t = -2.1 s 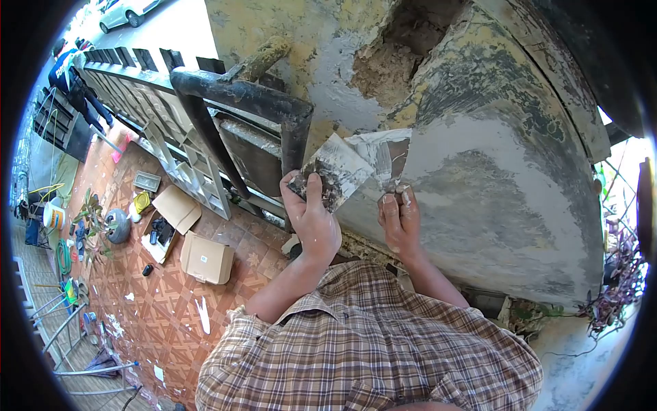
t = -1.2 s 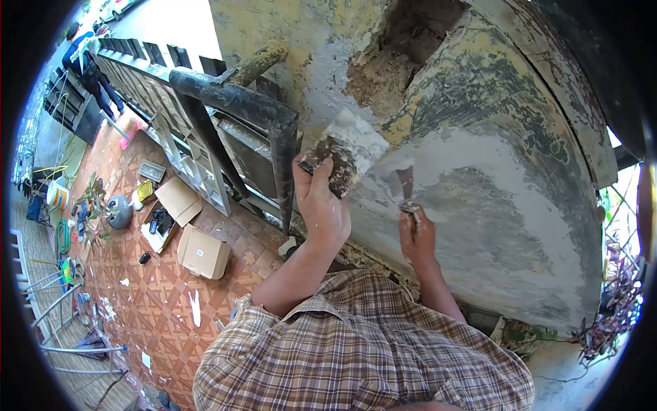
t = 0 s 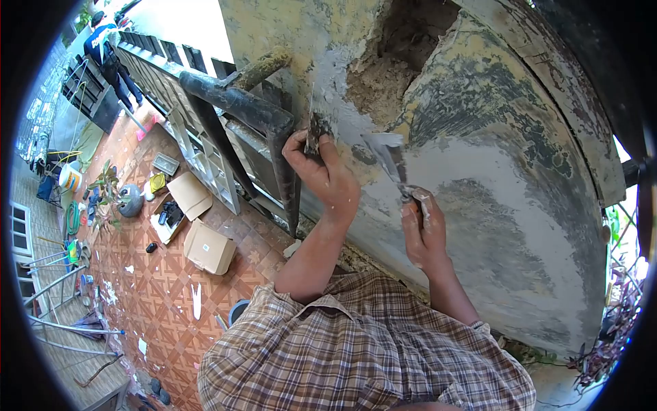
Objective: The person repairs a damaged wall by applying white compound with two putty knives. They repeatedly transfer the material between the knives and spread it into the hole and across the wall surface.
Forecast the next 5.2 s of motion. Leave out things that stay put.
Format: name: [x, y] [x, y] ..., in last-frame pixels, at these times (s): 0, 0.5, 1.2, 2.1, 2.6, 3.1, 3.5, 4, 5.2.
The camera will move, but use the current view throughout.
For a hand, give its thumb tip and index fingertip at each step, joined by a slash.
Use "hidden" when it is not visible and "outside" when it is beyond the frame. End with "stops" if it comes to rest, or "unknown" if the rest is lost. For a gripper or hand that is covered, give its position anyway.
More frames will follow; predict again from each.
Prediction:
rectangular metal scraper blade: [313, 127] [318, 126] [343, 110] [339, 116] [333, 110] [329, 107] [328, 114] [335, 119] [319, 180]
putty knife with handle: [393, 164] [386, 159] [410, 197] [398, 199] [397, 202] [397, 201] [405, 199] [406, 198] [394, 187]
left hand: [323, 139]/[304, 133] [322, 141]/[306, 133] [357, 132]/[355, 120] [350, 146]/[354, 133] [343, 138]/[345, 126] [342, 133]/[342, 121] [337, 140]/[337, 128] [343, 146]/[346, 134] [313, 196]/[310, 180]
right hand: [406, 207]/[406, 193] [396, 208]/[399, 194] [416, 237]/[415, 225] [407, 239]/[407, 230] [405, 243]/[405, 233] [405, 241]/[405, 231] [412, 241]/[411, 229] [415, 237]/[413, 227] [389, 217]/[389, 212]

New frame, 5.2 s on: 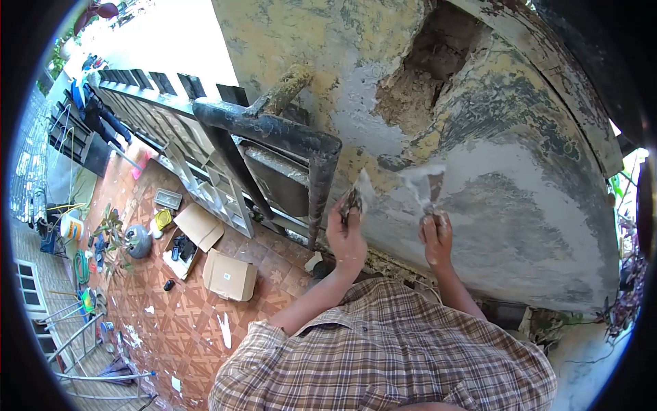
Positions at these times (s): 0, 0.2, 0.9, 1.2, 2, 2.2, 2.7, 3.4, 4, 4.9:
rectangular metal scraper blade: [357, 195] [370, 150] [364, 136] [352, 127] [373, 148] [365, 154] [372, 151] [339, 150] [389, 155] [348, 123]
putty knife with handle: [426, 190] [443, 210] [436, 217] [435, 216] [449, 214] [456, 213] [463, 215] [466, 213] [462, 208] [468, 209]
left hand: [355, 212]/[348, 197] [375, 182]/[374, 161] [372, 168]/[376, 147] [364, 160]/[363, 136] [388, 178]/[386, 156] [377, 184]/[372, 164] [385, 176]/[377, 156] [354, 165]/[341, 152] [397, 176]/[388, 160] [362, 144]/[355, 128]
right hand: [426, 219]/[425, 214] [442, 236]/[439, 238] [437, 243]/[434, 240] [436, 242]/[432, 240] [450, 240]/[446, 237] [458, 238]/[455, 236] [465, 240]/[461, 237] [468, 237]/[463, 237] [467, 232]/[461, 230] [470, 233]/[465, 232]

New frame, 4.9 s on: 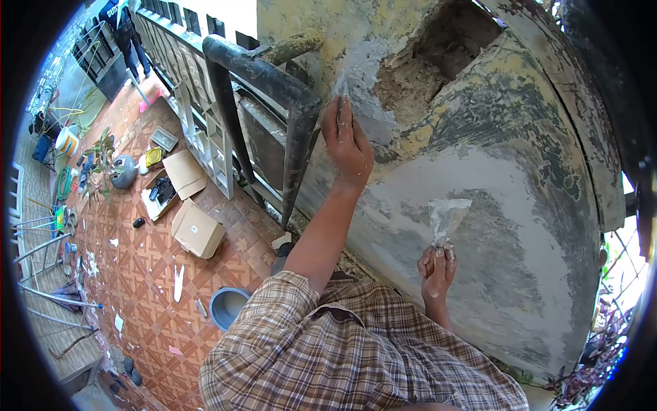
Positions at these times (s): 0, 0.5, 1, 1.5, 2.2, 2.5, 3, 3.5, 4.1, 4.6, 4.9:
rectangular metal scraper blade: [342, 91] [340, 67] [367, 38] [366, 41] [349, 78] [345, 104] [353, 113] [340, 113] [362, 126] [371, 137] [355, 130]
left hand: [350, 117]/[347, 98] [349, 93]/[343, 72] [375, 58]/[367, 37] [373, 65]/[365, 43] [356, 102]/[357, 82] [352, 129]/[352, 110] [360, 137]/[364, 117] [349, 136]/[343, 118] [371, 150]/[371, 131] [377, 161]/[378, 144] [365, 155]/[361, 136]

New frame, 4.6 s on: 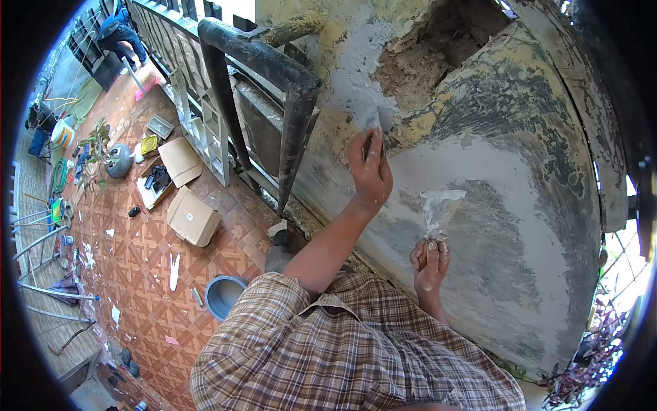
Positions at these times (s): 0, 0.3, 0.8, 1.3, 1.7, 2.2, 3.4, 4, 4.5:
rectangular metal scraper blade: [371, 122] [355, 116] [354, 118] [356, 126] [336, 124] [368, 128] [330, 97] [331, 85] [338, 121]
putty knife with handle: [439, 214] [442, 215] [442, 216] [443, 216] [443, 215] [435, 212] [459, 229] [472, 234] [463, 233]
left hand: [377, 148]/[378, 130] [365, 141]/[361, 122] [362, 142]/[357, 123] [360, 143]/[358, 127] [338, 138]/[331, 126] [359, 145]/[356, 135] [327, 96]/[323, 98] [332, 87]/[324, 86] [342, 126]/[333, 124]
right hand: [434, 240]/[429, 238] [437, 241]/[433, 238] [436, 241]/[432, 238] [438, 243]/[433, 240] [439, 242]/[433, 238] [431, 239]/[426, 235] [457, 253]/[454, 252] [469, 257]/[466, 255] [463, 258]/[460, 256]

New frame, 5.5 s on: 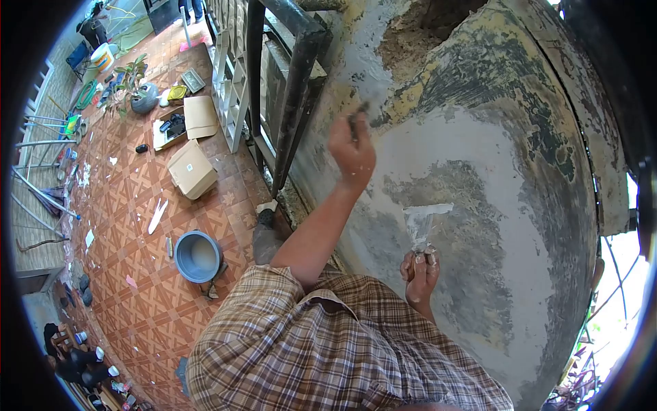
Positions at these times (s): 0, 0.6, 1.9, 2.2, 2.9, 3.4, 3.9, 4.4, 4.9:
rectangular metal scraper blade: [366, 109] [343, 57] [311, 95] [289, 107] [293, 69] [341, 103] [333, 83] [352, 57] [352, 72]
putty knife with handle: [425, 226] hidden [347, 126] [336, 92] [348, 100] [374, 144] [390, 172] [389, 200] [380, 197]
left hand: [358, 113]/[356, 110] [344, 71]/[342, 58] [298, 99]/[302, 88] [288, 111]/[294, 99] [278, 65]/[284, 56] [322, 98]/[326, 90] [322, 86]/[321, 77] [351, 71]/[349, 59] [348, 96]/[353, 76]

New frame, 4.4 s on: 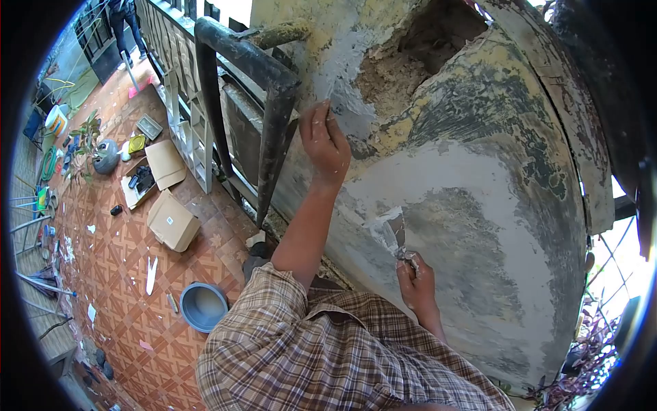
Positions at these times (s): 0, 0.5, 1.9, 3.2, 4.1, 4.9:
rectangular metal scraper blade: [331, 98] [331, 111] [329, 114] [342, 122] [323, 119] [323, 109]
putty knife with handle: [392, 233] [383, 233] [337, 73] [409, 215] [406, 229] [399, 227]
left hand: [332, 115]/[328, 102] [330, 138]/[334, 118] [331, 147]/[337, 119] [353, 147]/[348, 122] [338, 147]/[332, 122] [332, 132]/[329, 108]
right hand: [400, 264]/[402, 259] [392, 263]/[394, 257] [361, 92]/[372, 87] [430, 250]/[429, 248] [429, 261]/[427, 259] [423, 256]/[421, 257]

